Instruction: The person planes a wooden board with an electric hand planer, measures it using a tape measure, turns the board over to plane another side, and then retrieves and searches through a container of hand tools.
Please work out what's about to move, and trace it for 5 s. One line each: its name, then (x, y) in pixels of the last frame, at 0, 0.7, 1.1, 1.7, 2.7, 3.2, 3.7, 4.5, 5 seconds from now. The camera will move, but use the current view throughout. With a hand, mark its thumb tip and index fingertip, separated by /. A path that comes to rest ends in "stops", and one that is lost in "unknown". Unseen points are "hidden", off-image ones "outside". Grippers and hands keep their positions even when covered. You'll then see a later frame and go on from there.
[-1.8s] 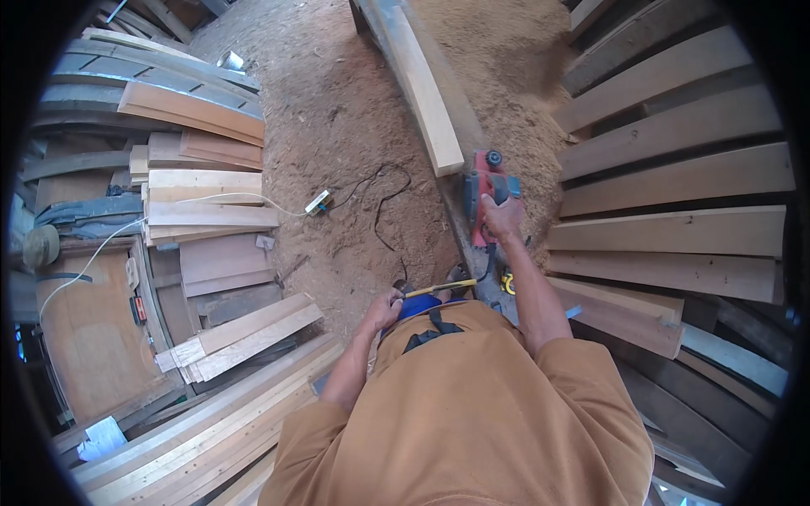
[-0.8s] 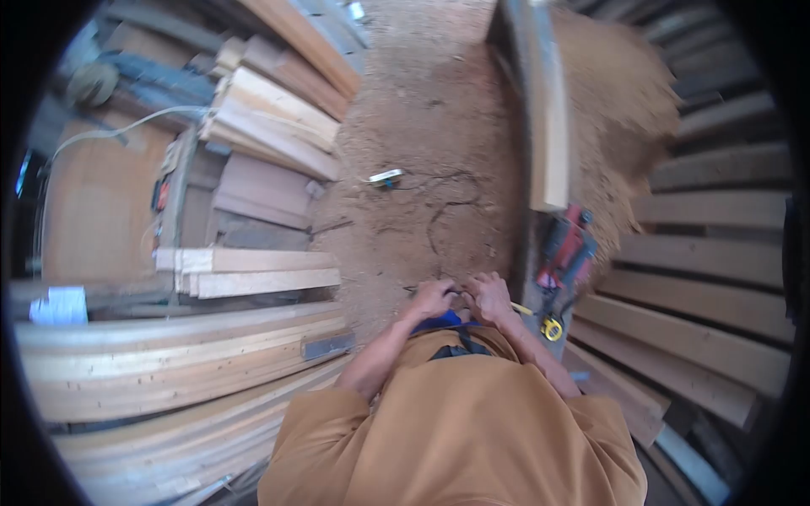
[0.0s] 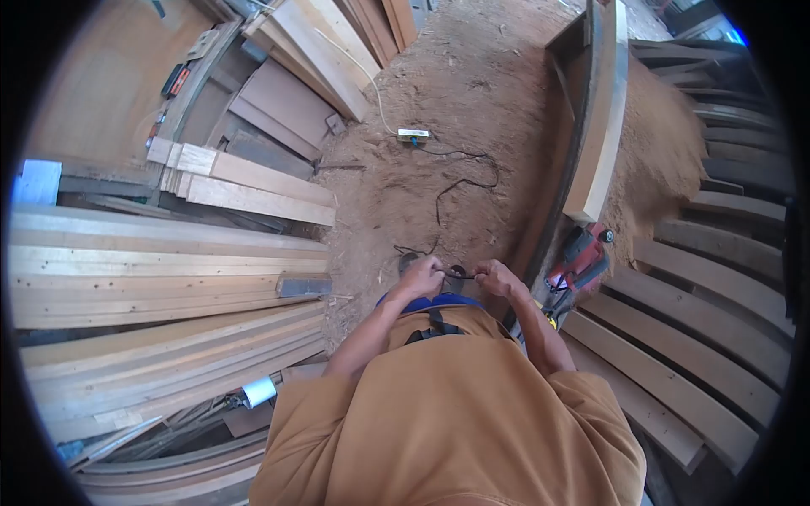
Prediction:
red and teal electric hand planer: (581, 261) (581, 261) (581, 261) (581, 261) (590, 258) (609, 202) (619, 156) (615, 156) (608, 205)
black power cord with yellow sleeve: (459, 272) (442, 244) (435, 248) (449, 288) (507, 290) (533, 247) (547, 217) (549, 216) (539, 242)
left hand: (440, 274)/(437, 269) (401, 360)/(403, 362) (382, 375)/(387, 376) (405, 312)/(401, 292) (482, 285)/(478, 285) (513, 234)/(509, 237) (530, 214)/(526, 219) (530, 215)/(527, 219) (520, 232)/(517, 236)
right hand: (479, 279)/(475, 275) (489, 257)/(490, 255) (486, 260)/(487, 257) (478, 296)/(481, 287) (607, 255)/(605, 251) (637, 196)/(628, 207) (647, 144)/(637, 158) (647, 146)/(638, 158) (645, 196)/(639, 204)

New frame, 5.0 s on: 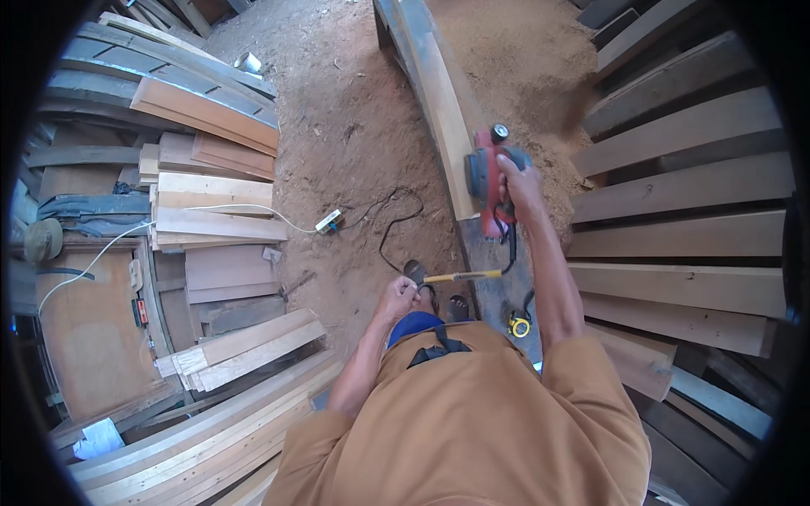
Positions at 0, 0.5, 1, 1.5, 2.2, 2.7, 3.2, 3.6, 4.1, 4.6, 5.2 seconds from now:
red and teal electric hand planer: (495, 177) (507, 247) (501, 251) (502, 261) stops
black power cord with yellow sleeve: (440, 278) (429, 305) (422, 295) (388, 286) (398, 292) (414, 286) (427, 291) (437, 283) (404, 265) stops
left hand: (415, 286)/(416, 289) (406, 313)/(404, 316) (402, 324)/(400, 323) (402, 351)/(401, 346) (363, 474)/(365, 472) (395, 446)/(400, 444) (375, 436)/(379, 434) (371, 420)/(374, 417) (383, 431)/(386, 429) (373, 481)/(376, 477) (355, 491)/(364, 484)
right hand: (500, 158)/(501, 171) (508, 243)/(508, 248) (476, 282)/(480, 266) (408, 354)/(402, 347) (417, 356)/(419, 344) (430, 332)/(433, 327) (447, 329)/(448, 326) (460, 316)/(460, 315) (417, 302)/(415, 301) (374, 386)/(375, 385) (369, 429)/(372, 424)

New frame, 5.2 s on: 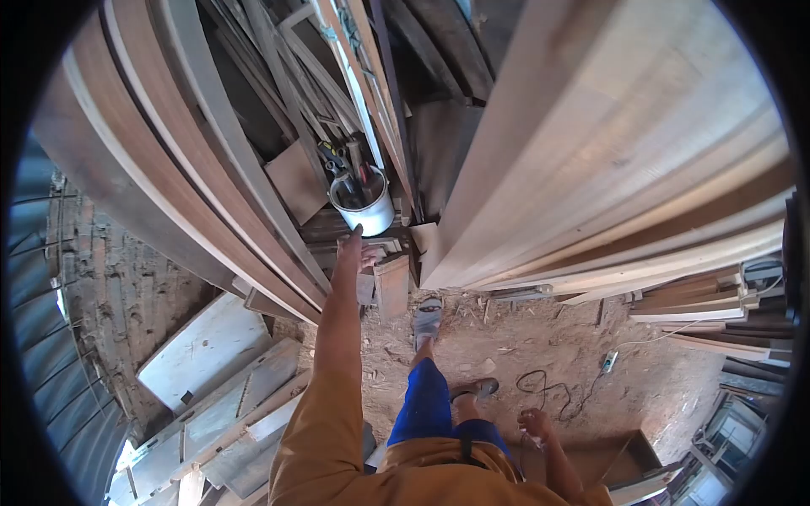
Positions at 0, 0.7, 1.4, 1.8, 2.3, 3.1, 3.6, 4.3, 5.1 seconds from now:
white can of hand tools: (362, 202) (359, 209) (380, 301) (480, 391) (552, 466) outside outside outside outside
wooden-handled hammer: (356, 159) (354, 173) (401, 265) (537, 389) (568, 491) outside outside outside outside
left hand: (360, 225)/(361, 237) (359, 224)/(360, 220) (373, 329)/(364, 307) (461, 414)/(470, 388) (545, 469)/(562, 453) outside outside outside outside
right hand: (523, 418)/(520, 415) (519, 415)/(517, 412) (503, 389)/(499, 385) (525, 422)/(522, 407) (553, 486)/(554, 476) outside outside outside outside

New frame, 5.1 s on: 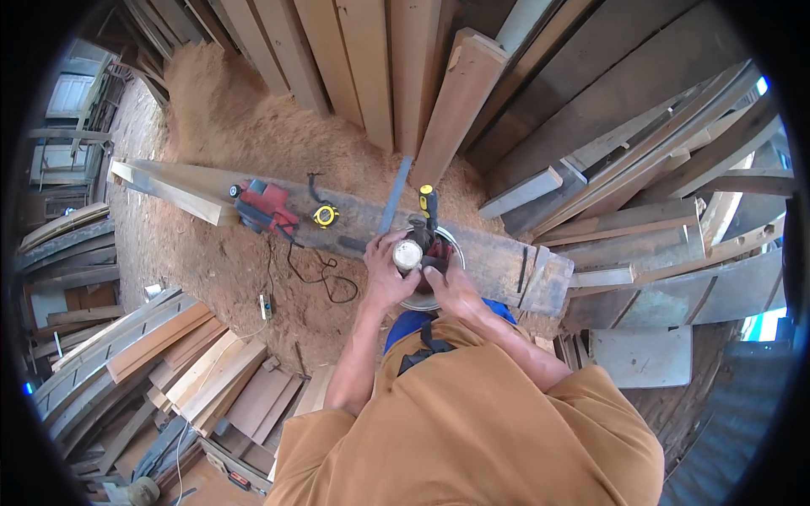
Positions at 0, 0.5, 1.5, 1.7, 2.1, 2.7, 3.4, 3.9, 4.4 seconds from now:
white can of hand tools: (425, 268) (428, 265) (426, 268) (426, 270) (424, 274) (420, 274) stops
wooden-handled hammer: (406, 256) (400, 270) (397, 276) (405, 262) (420, 249) (450, 247) (455, 235) (436, 233) (436, 229)
left hand: (414, 269)/(410, 238) (410, 278)/(406, 255) (408, 284)/(408, 261) (411, 277)/(408, 253) (412, 270)/(403, 241) (373, 304)/(362, 287) (376, 320)/(369, 304) (397, 302)/(377, 279) (397, 302)/(382, 281)
right hand: (429, 272)/(450, 259) (425, 256)/(437, 247) (465, 272)/(461, 262) (472, 268)/(469, 261) (442, 284)/(442, 275) (419, 309)/(422, 299) (427, 294)/(423, 289) (422, 298)/(413, 289) (418, 297)/(418, 290)

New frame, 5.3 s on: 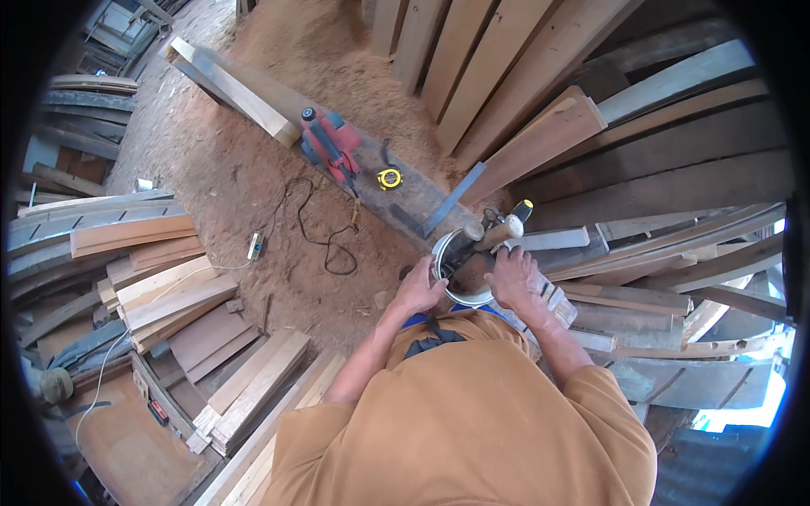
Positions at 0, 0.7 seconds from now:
left hand: (445, 283)/(433, 257) (454, 277)/(454, 252)

